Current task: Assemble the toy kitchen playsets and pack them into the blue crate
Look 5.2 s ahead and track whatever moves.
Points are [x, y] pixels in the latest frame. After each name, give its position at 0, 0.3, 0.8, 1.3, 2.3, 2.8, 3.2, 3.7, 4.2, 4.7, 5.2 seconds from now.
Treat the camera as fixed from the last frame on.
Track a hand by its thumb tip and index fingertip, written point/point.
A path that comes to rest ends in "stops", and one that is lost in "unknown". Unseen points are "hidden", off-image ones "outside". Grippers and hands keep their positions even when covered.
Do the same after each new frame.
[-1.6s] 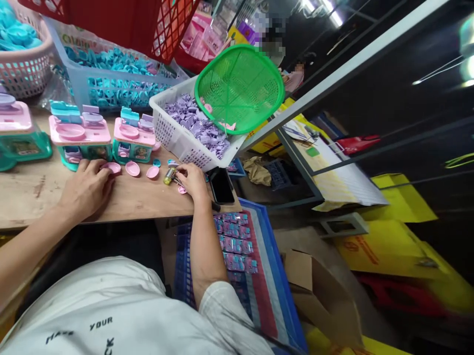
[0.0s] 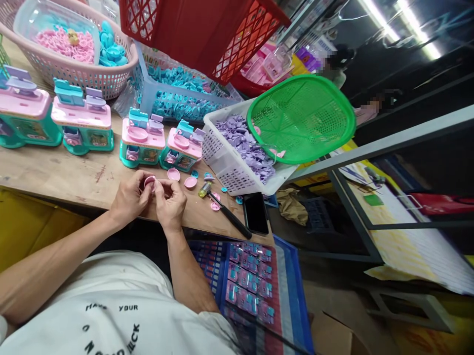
pink round toy dish: [150, 182] [151, 185] [152, 187] [124, 182] [53, 119] hidden hidden hidden hidden [70, 112] [70, 112]
pink round toy dish: [173, 175] [173, 175] [173, 175] [173, 175] [173, 175] [173, 175] [173, 175] [173, 169] [161, 181] [146, 184] [147, 183]
left hand: [152, 183]/[154, 180] [152, 184]/[154, 183] [149, 187]/[154, 187] [136, 175]/[130, 178] [44, 120]/[60, 113] [57, 125]/[65, 111] unknown
right hand: [155, 182]/[155, 184] [157, 183]/[156, 188] [155, 183]/[154, 189] [129, 183]/[128, 178] [66, 123]/[65, 122] [60, 117]/[60, 122] [208, 165]/[201, 161] [230, 197]/[222, 194] [214, 191]/[211, 194] [222, 191]/[219, 195] [152, 185]/[152, 187]

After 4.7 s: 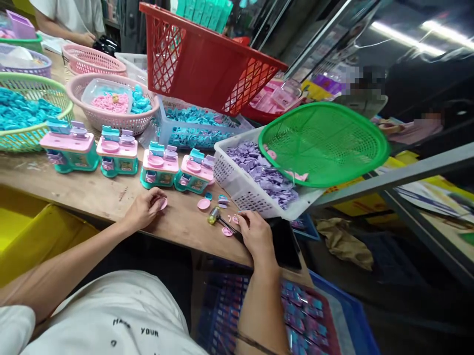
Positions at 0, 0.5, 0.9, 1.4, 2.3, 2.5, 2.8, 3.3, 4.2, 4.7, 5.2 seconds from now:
pink round toy dish: [162, 203] [163, 203] [160, 200] [146, 196] [42, 148] hidden hidden hidden [70, 165] stops
left hand: [165, 201]/[165, 201] [168, 204]/[169, 204] [159, 200]/[167, 198] [142, 199]/[151, 192] [16, 137]/[36, 142] unknown
right hand: [238, 214]/[236, 218] [166, 204]/[166, 205] [161, 205]/[161, 210] [147, 202]/[146, 203] [50, 152]/[57, 156] [66, 153]/[69, 155] [63, 154]/[70, 158] [63, 159]/[72, 162] [60, 137]/[56, 137] [40, 115]/[39, 118] [50, 115]/[44, 114]

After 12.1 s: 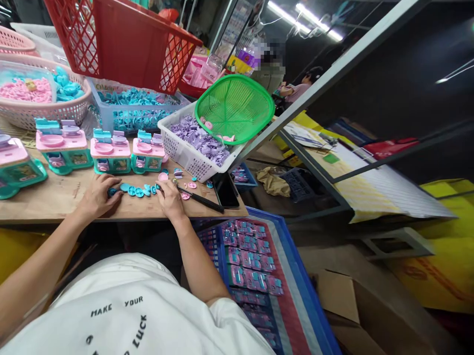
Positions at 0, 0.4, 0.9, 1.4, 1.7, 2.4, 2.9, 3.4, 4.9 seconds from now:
left hand: [123, 191]/[123, 184] [108, 184]/[110, 180] [119, 187]/[118, 188] [83, 169]/[96, 175] [108, 180]/[110, 182] [165, 153]/[160, 157] [158, 147]/[160, 150] [156, 142]/[158, 143] [137, 187]/[140, 187]
right hand: [158, 189]/[153, 182] [162, 188]/[156, 185] [157, 192]/[151, 186] [161, 190]/[156, 186] [157, 190]/[155, 186] [158, 159]/[159, 158] [161, 147]/[158, 148] [161, 147]/[159, 147] [136, 193]/[138, 190]

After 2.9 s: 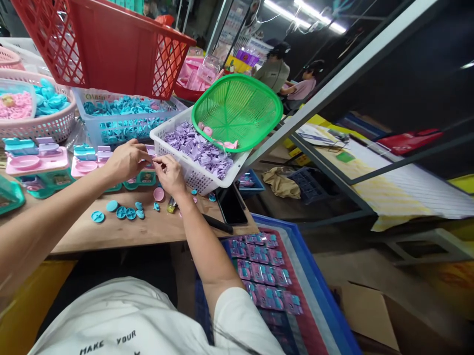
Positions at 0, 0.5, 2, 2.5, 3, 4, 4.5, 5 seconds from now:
blue round toy disc: [131, 214] [131, 214] hidden [156, 162] [149, 160] [150, 165] stops
left hand: [149, 162]/[153, 165] [148, 157]/[151, 157] [126, 211]/[131, 209] [158, 164]/[157, 162] [141, 158]/[149, 155] [133, 175]/[146, 166] [113, 152]/[113, 152] [99, 168]/[103, 171]
right hand: [153, 162]/[150, 163] [154, 161]/[152, 162] [126, 215]/[128, 212] [154, 161]/[156, 161] [153, 159]/[147, 155] [156, 203]/[153, 197] [109, 150]/[112, 153] [107, 169]/[105, 171]

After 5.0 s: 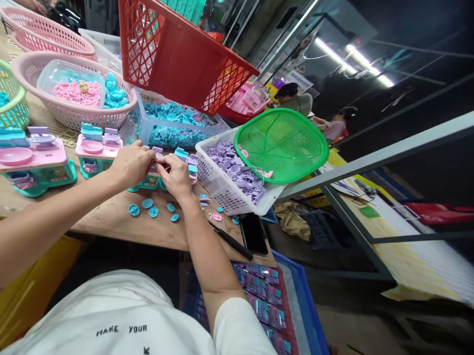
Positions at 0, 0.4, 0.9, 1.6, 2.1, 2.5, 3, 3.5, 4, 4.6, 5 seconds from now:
blue round toy disc: [134, 210] [134, 210] [134, 210] [134, 210] [134, 210] [134, 210] [134, 210] [134, 210] [134, 210] [134, 210] [133, 233]
blue round toy disc: [147, 203] [147, 203] [147, 203] [157, 158] [156, 161] stops
small blue toy knob: [170, 207] [170, 207] [170, 207] [170, 207] [170, 207] [161, 199] [147, 187] hidden hidden [110, 150] [110, 150]
left hand: [148, 161]/[149, 164] [148, 172]/[147, 175] [144, 186]/[151, 184] [146, 162]/[158, 157] [147, 166]/[157, 164] [153, 200]/[161, 194] [140, 184]/[147, 180] [101, 157]/[111, 153] [105, 160]/[113, 157] [116, 196]/[129, 189] [129, 238]/[135, 234]
right hand: [155, 163]/[152, 165] [158, 162]/[153, 165] [162, 204]/[163, 201] [158, 159]/[154, 157] [158, 165]/[151, 160] [168, 200]/[167, 192] [150, 182]/[144, 184] [111, 146]/[114, 151] [109, 142]/[113, 150] [126, 235]/[128, 221] [132, 235]/[131, 231]

